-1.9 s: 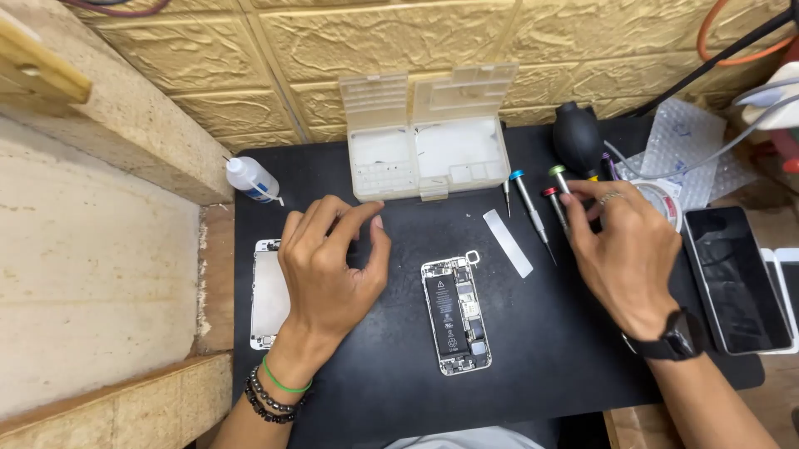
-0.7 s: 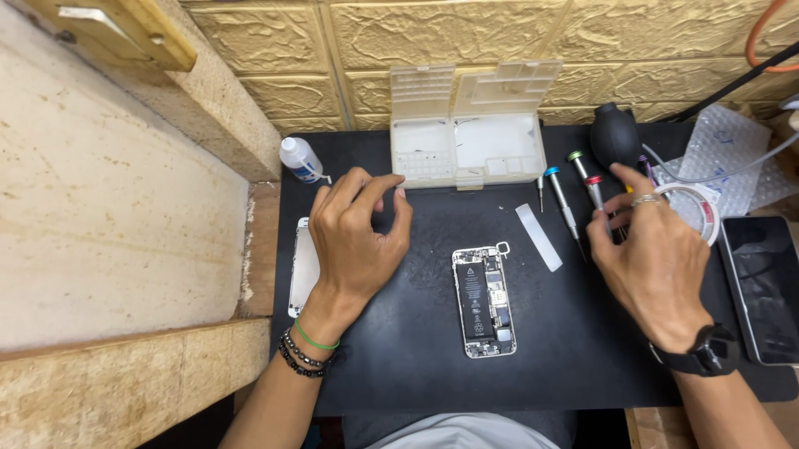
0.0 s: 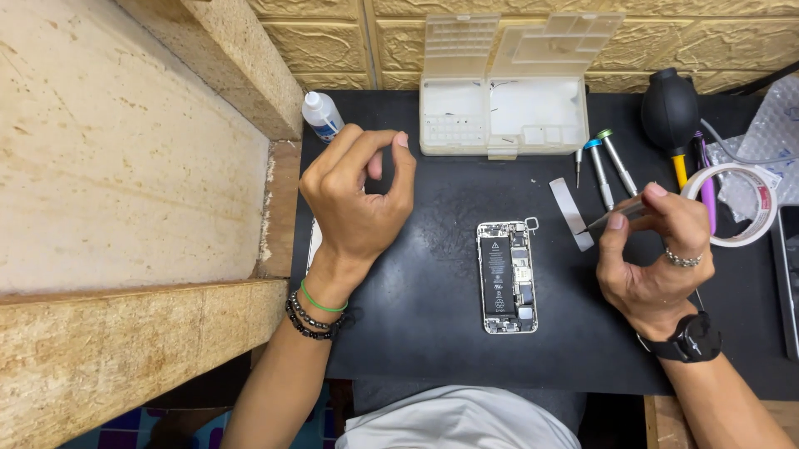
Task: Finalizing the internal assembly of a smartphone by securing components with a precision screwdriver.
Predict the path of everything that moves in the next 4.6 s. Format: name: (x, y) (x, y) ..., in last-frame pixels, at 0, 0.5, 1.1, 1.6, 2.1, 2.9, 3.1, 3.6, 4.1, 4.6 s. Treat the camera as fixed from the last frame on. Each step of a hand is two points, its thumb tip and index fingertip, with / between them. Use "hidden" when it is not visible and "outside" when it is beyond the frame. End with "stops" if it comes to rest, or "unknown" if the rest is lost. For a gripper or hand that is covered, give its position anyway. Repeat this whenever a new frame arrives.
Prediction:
red-capped precision screwdriver: (621, 211) (622, 214) (619, 214) (633, 210) (628, 205) (642, 215) (643, 215) (613, 224) (617, 217) (618, 218)
white phone screen assembly: (313, 243) (313, 243) (313, 243) (313, 243) (313, 243) (313, 243) (313, 243) (313, 243) (343, 223) (344, 222)
left hand: (394, 134)/(400, 153) (380, 128)/(375, 180) (371, 124)/(366, 180) (359, 122)/(356, 180) (352, 117)/(350, 177) (370, 122)/(386, 143) (363, 125)/(382, 149) (336, 140)/(341, 179) (365, 236)/(308, 208) (365, 235)/(312, 212)
right hand: (627, 214)/(651, 198) (608, 214)/(658, 191) (604, 218)/(664, 190) (619, 210)/(683, 187) (615, 205)/(679, 180) (614, 223)/(668, 198) (615, 224)/(667, 195) (598, 225)/(653, 194) (604, 218)/(633, 193) (608, 215)/(660, 191)

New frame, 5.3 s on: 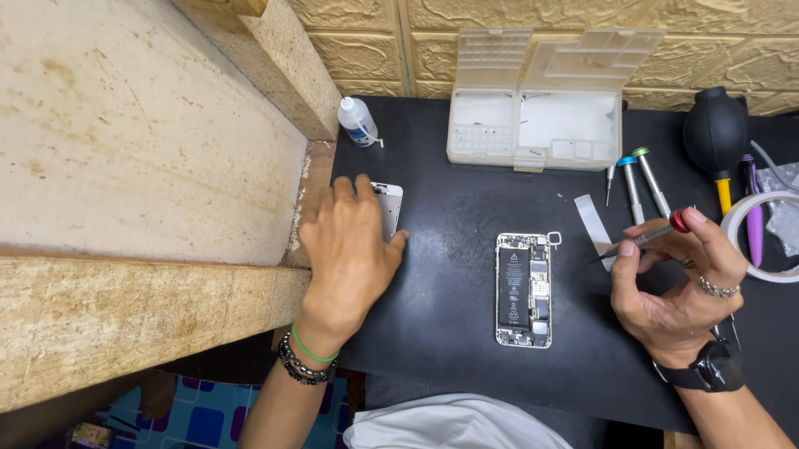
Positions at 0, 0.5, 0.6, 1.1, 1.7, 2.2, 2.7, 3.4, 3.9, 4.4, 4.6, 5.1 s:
red-capped precision screwdriver: (643, 238) (687, 173) (671, 133) (533, 61) (514, 63) (555, 87) (544, 161) (558, 182) (556, 187) (569, 183) (595, 171) (580, 178)
left hand: (403, 236)/(364, 202) (459, 137)/(461, 106) (447, 123)/(454, 99) (441, 127)/(457, 106) (441, 123)/(456, 105) (447, 145)/(468, 128) (453, 201)/(478, 191) (481, 227)/(482, 219) (488, 214)/(477, 223) (489, 216)/(468, 226) (492, 213)/(463, 225) (496, 208)/(459, 221)
right hand: (632, 235)/(687, 215) (669, 178)/(770, 132) (650, 143)/(753, 86) (525, 73)/(573, 18) (508, 75)/(541, 15) (546, 91)/(603, 37) (523, 168)/(581, 125) (538, 183)/(603, 154) (533, 186)/(598, 165) (548, 179)/(620, 159) (576, 166)/(657, 145) (564, 173)/(637, 151)

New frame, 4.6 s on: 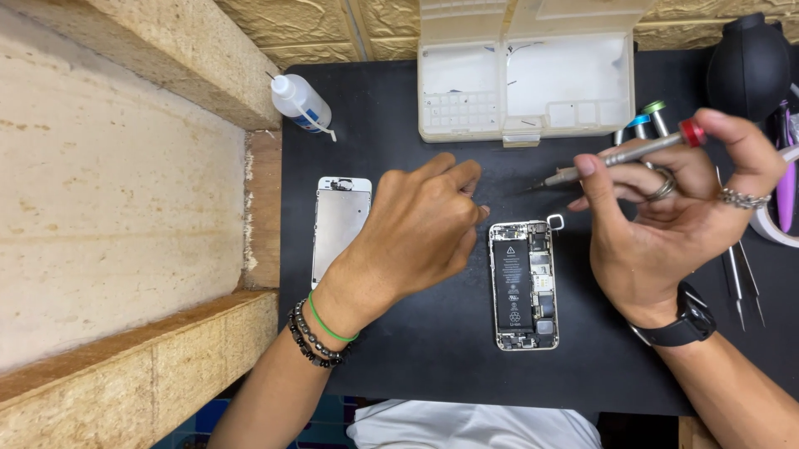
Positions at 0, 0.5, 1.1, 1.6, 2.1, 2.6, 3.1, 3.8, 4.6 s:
red-capped precision screwdriver: (612, 160) (592, 168) (551, 179) (553, 178) (596, 173) (597, 173) (612, 153) (509, 39) (537, 25)
left hand: (480, 211)/(447, 230) (485, 206)/(441, 227) (469, 198)/(442, 219) (459, 204)/(442, 230) (502, 223)/(493, 213) (504, 213)/(496, 215) (476, 196)/(471, 200) (455, 202)/(439, 222) (452, 202)/(434, 225)
right hand: (584, 150)/(703, 125) (568, 159)/(673, 133) (528, 180)/(603, 151) (529, 182)/(615, 149) (579, 163)/(688, 143) (577, 165)/(685, 145) (588, 140)/(703, 107) (482, 41)/outside (517, 18)/outside

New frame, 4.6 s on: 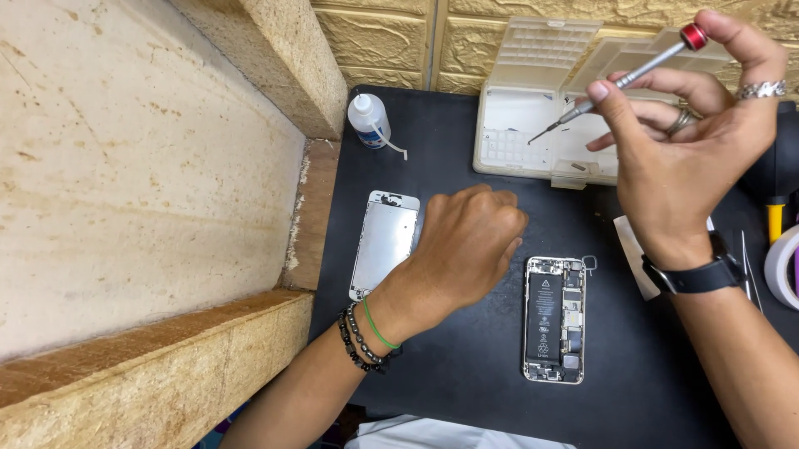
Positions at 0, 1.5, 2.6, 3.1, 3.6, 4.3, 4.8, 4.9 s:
red-capped precision screwdriver: (618, 85) (627, 189) (662, 182) (715, 178) (709, 223) (705, 321) (696, 331) (696, 331)
tiny silver screw: (529, 143) (530, 224) (533, 226) (524, 226) stops
left hand: (500, 229)/(483, 248) (512, 214)/(499, 243) (530, 223)/(520, 242) (509, 221)/(501, 231) (491, 221)/(479, 238) (491, 238)/(482, 246) (486, 234)/(480, 245) (481, 234)/(480, 244)
right hand: (597, 75)/(704, 31) (571, 182)/(660, 160) (589, 176)/(685, 154) (643, 166)/(698, 178) (665, 228)/(711, 165) (670, 323)/(710, 272) (660, 324)/(694, 273) (659, 325)/(694, 273)

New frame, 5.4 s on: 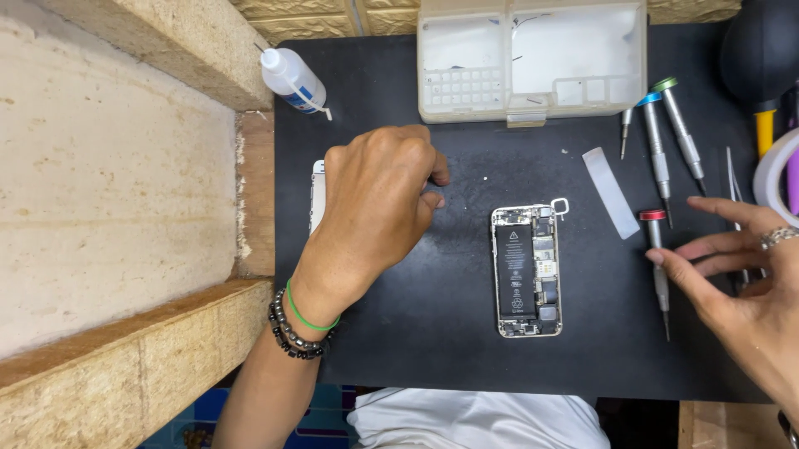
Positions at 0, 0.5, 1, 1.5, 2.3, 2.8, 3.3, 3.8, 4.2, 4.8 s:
green-capped precision screwdriver: (683, 135) (683, 135) (685, 117) (698, 101) (597, 112) (583, 115) (587, 115) (581, 123) (574, 130) (547, 144)
left hand: (428, 198)/(431, 189) (419, 180)/(437, 175) (413, 174)/(437, 178) (421, 181)/(435, 180) (433, 208)/(439, 192) (435, 203)/(439, 191) (438, 204)/(440, 190) (430, 203)/(441, 192) stops
right hand: (654, 254)/(691, 206) (742, 175)/(780, 130) (692, 136)/(704, 76) (684, 105)/(783, 10) (582, 113)/(665, 67) (564, 127)/(641, 71) (570, 122)/(654, 73) (565, 130)/(655, 78) (560, 130)/(646, 85) (532, 148)/(603, 109)

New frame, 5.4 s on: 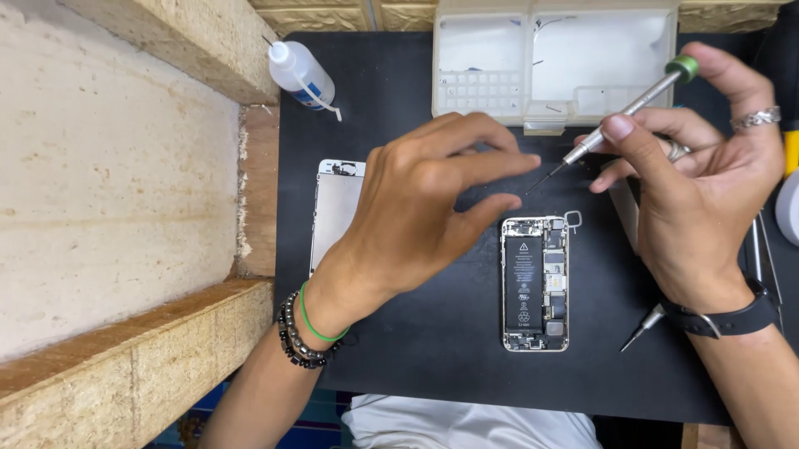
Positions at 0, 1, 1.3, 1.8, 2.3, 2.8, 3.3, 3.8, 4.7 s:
green-capped precision screwdriver: (612, 126) (617, 127) (650, 123) (669, 170) (658, 193) (649, 192) (650, 190) (649, 191) (702, 287)
tiny silver screw: (524, 193) (535, 190) (533, 191) (528, 199) (529, 200) (526, 198) (526, 198) (525, 197) (575, 264)
left hand: (523, 195)/(534, 164) (538, 182)/(525, 199) (532, 179)/(519, 199) (521, 182)/(514, 203) (517, 183)/(509, 206) (515, 183)/(508, 203) (519, 186)/(510, 202) (519, 187)/(508, 202) (526, 248)/(522, 213)
right hand: (614, 116)/(697, 59) (618, 118)/(705, 60) (637, 117)/(766, 56) (625, 142)/(636, 202) (611, 173)/(768, 141) (603, 173)/(788, 170) (603, 173)/(781, 158) (603, 172)/(787, 164) (658, 274)/(739, 289)

